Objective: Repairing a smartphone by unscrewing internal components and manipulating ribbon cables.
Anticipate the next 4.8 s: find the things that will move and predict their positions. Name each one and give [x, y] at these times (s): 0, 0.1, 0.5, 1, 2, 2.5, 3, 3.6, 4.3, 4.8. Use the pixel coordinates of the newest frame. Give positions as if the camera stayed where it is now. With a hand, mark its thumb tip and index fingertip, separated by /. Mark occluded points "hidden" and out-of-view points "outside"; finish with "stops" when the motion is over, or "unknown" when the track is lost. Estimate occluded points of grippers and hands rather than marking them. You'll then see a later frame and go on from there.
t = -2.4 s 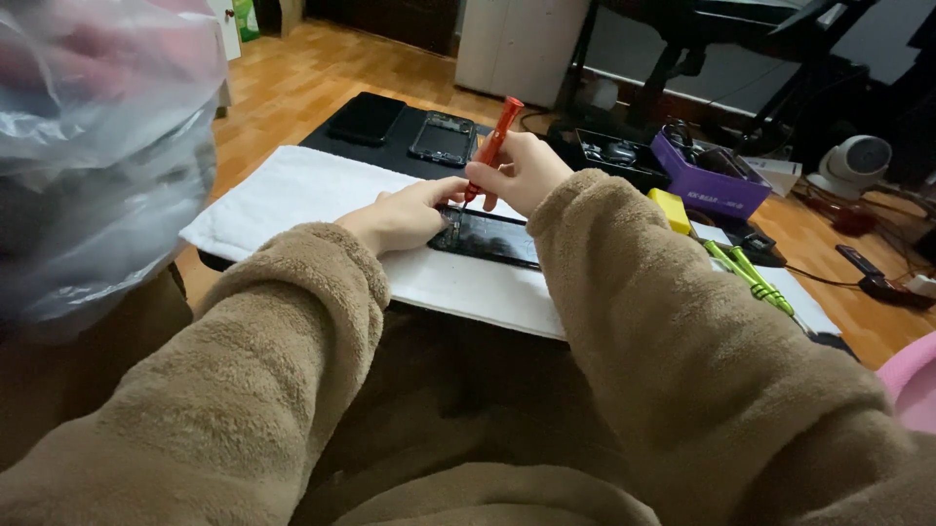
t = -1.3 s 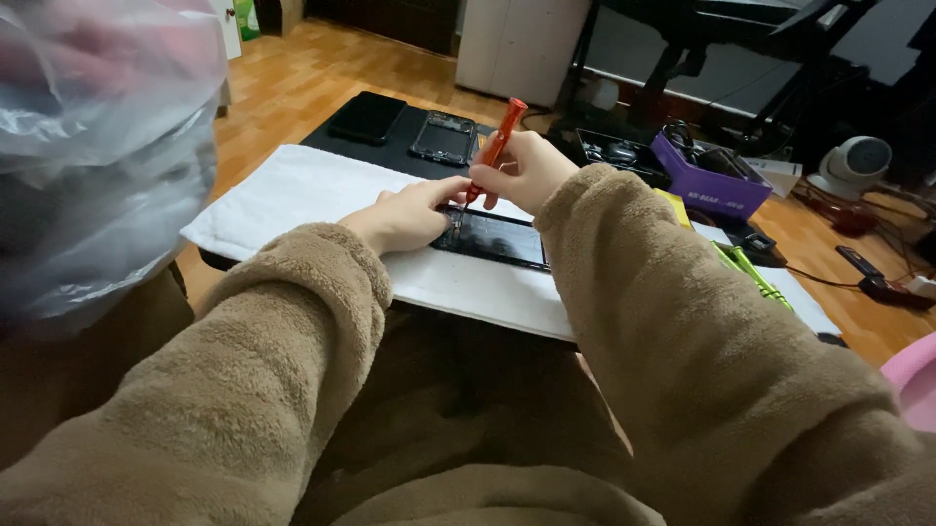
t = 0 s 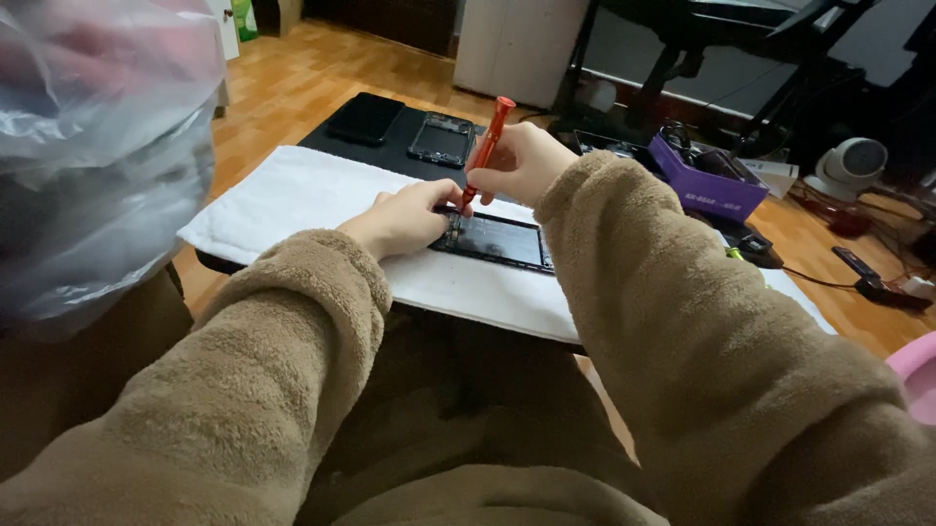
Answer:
red precision screwdriver: [486, 148] [482, 148] [478, 146] [486, 149] [510, 169] stops
left hand: [434, 222]/[464, 217] [438, 222]/[466, 211] [435, 221]/[463, 205] [437, 216]/[465, 201] [444, 219]/[473, 200] [438, 217]/[469, 196] [437, 220]/[471, 195] [431, 220]/[477, 180] [439, 220]/[470, 204] [442, 220]/[470, 208]
right hand: [470, 182]/[466, 174] [464, 183]/[471, 184] [445, 179]/[475, 187] [449, 175]/[466, 202] [479, 186]/[476, 203] stops

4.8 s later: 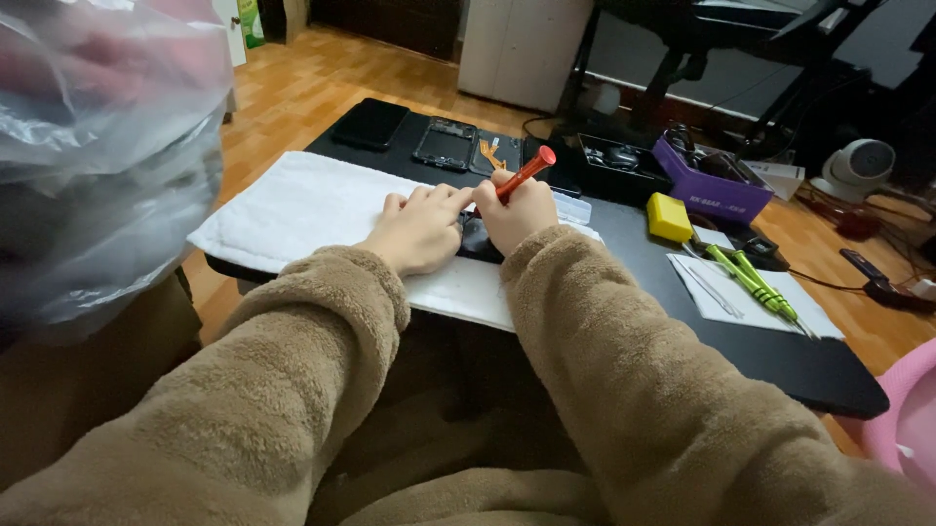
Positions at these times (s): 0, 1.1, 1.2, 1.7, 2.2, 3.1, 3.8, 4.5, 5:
red precision screwdriver: [518, 180] [517, 180] [516, 179] [517, 180] [517, 179] [517, 180] [532, 179] [593, 186] [557, 202]
left hand: [447, 224]/[475, 211] [442, 223]/[478, 193] [442, 222]/[480, 191] [442, 220]/[480, 185] [449, 221]/[478, 192] [447, 219]/[480, 186] stops
right hand: [485, 188]/[488, 209] [485, 189]/[484, 210] [487, 189]/[486, 210] [484, 188]/[486, 209] [484, 189]/[485, 210] [482, 188]/[487, 211] [500, 162]/[506, 189] [560, 194]/[558, 180] [549, 211]/[546, 193]

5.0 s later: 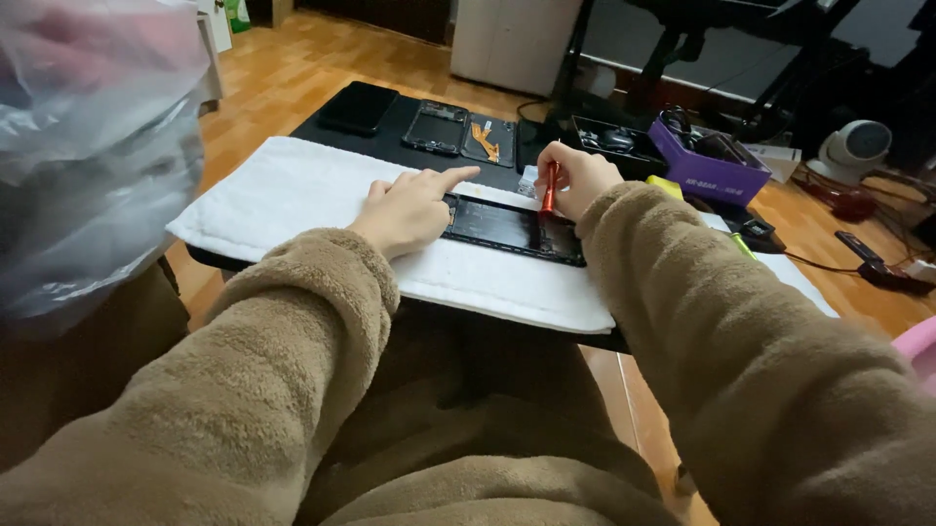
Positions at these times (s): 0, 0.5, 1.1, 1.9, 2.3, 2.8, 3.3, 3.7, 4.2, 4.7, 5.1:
red precision screwdriver: [550, 187] [687, 156] [620, 231] [723, 219] [716, 249] [617, 177] [525, 218] [520, 225] stops
left hand: [428, 208]/[474, 171] [500, 244]/[468, 180] [500, 207]/[460, 183] [486, 208]/[459, 175] [484, 206]/[457, 172] [482, 196]/[454, 181] [382, 186]/[425, 186] [397, 196]/[433, 207] [402, 199]/[435, 200] [401, 193]/[435, 205] [403, 187]/[432, 204]
right hand: [542, 196]/[539, 178] [642, 138]/[629, 150] [592, 244]/[603, 219] [709, 240]/[713, 225] [714, 270]/[714, 249] [596, 173]/[601, 175] [505, 216]/[516, 207] [506, 221]/[513, 211] stops

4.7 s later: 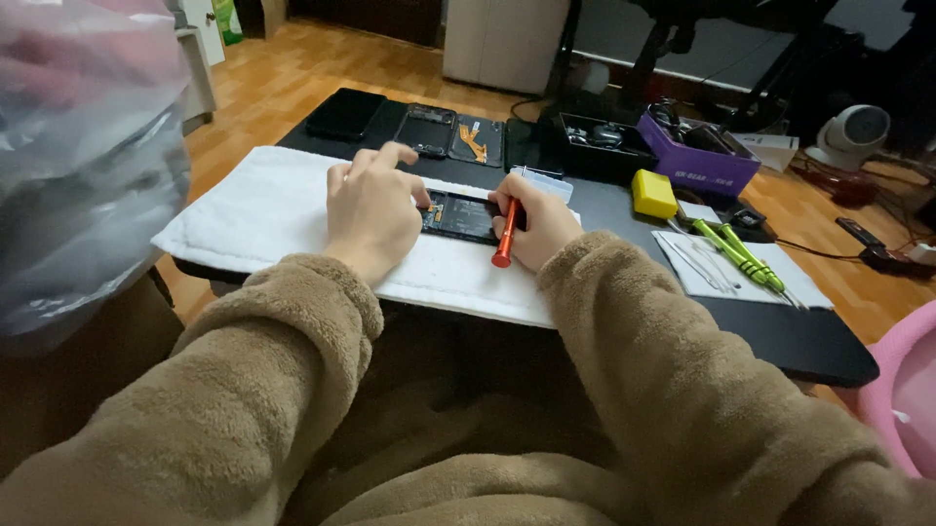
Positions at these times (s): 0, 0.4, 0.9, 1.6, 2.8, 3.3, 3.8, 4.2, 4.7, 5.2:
red precision screwdriver: [509, 228] [509, 228] [508, 229] [508, 227] [507, 228] [507, 229] [507, 228] [514, 215] [554, 194] [566, 193]
left hand: [391, 199]/[425, 210] [393, 193]/[423, 209] [401, 197]/[421, 220] [406, 195]/[422, 217] [412, 203]/[423, 210] [412, 203]/[423, 212] [411, 201]/[421, 213] [409, 203]/[422, 199] [482, 237]/[436, 164] [472, 231]/[429, 167]
right hand: [498, 225]/[500, 214] [498, 227]/[502, 214] [497, 227]/[501, 217] [497, 227]/[501, 215] [497, 226]/[498, 214] [497, 226]/[500, 213] [496, 226]/[498, 214] [502, 214]/[508, 200] [532, 189]/[544, 181] [550, 191]/[561, 180]

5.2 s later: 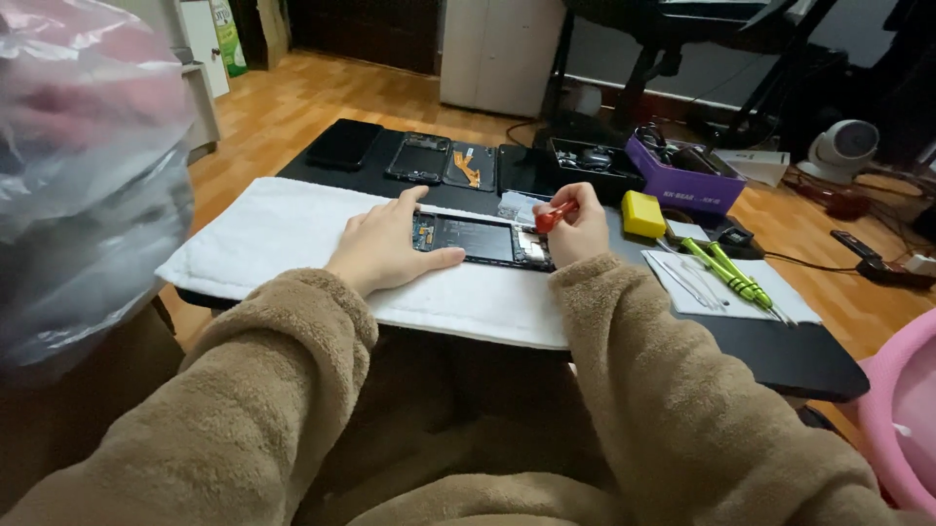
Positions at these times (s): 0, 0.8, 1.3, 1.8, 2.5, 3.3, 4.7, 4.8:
red precision screwdriver: [557, 213] [554, 223] [544, 223] [536, 227] [537, 227] [548, 221] [538, 234] [537, 235]
left hand: [465, 253]/[423, 192] [451, 176]/[460, 171] [488, 201]/[487, 193] [492, 206]/[478, 197] [491, 207]/[476, 200] [516, 263]/[526, 223] [517, 197]/[526, 188] [515, 200]/[522, 191]
right hand: [542, 212]/[552, 201] [541, 223]/[548, 210] [538, 223]/[543, 211] [531, 228]/[535, 215] [533, 231]/[534, 213] [528, 206]/[543, 206] [516, 232]/[528, 219] [515, 234]/[526, 221]

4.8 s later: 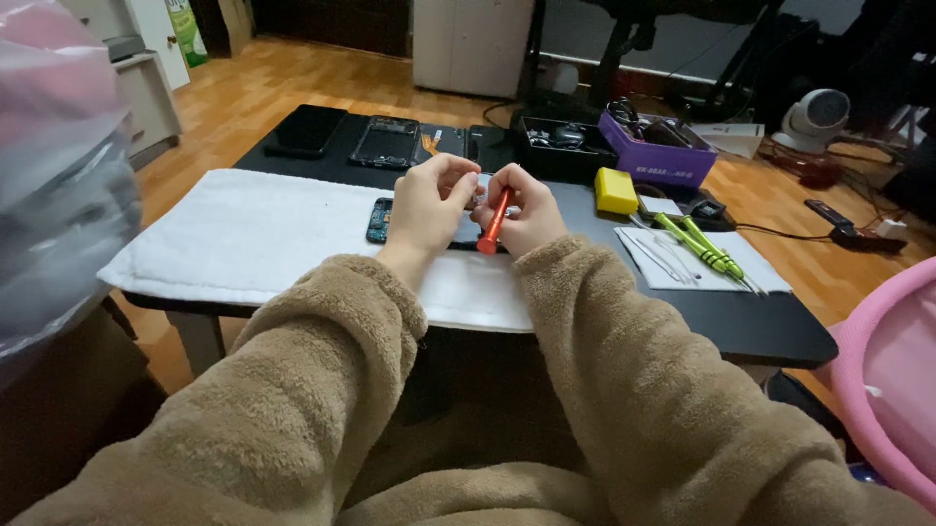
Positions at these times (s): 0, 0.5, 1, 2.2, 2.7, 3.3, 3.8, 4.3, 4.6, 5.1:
red precision screwdriver: [500, 213] [502, 213] [520, 201] [530, 195] [524, 196] [508, 216] stops
small silver phone component: [478, 191] [478, 191] [479, 200] [493, 206] [488, 209] [482, 212] [482, 218] hidden hidden hidden
left hand: [474, 178]/[481, 169] [477, 186]/[477, 176] [472, 190]/[471, 171] [487, 211]/[491, 201] [491, 214]/[491, 204] [480, 213]/[484, 190] [472, 215]/[485, 200] [476, 227]/[488, 212] stops
right hand: [477, 213]/[488, 200] [477, 212]/[486, 200] [495, 202]/[502, 190] [501, 196]/[525, 177] [491, 191]/[515, 177] [491, 232]/[507, 197] stops

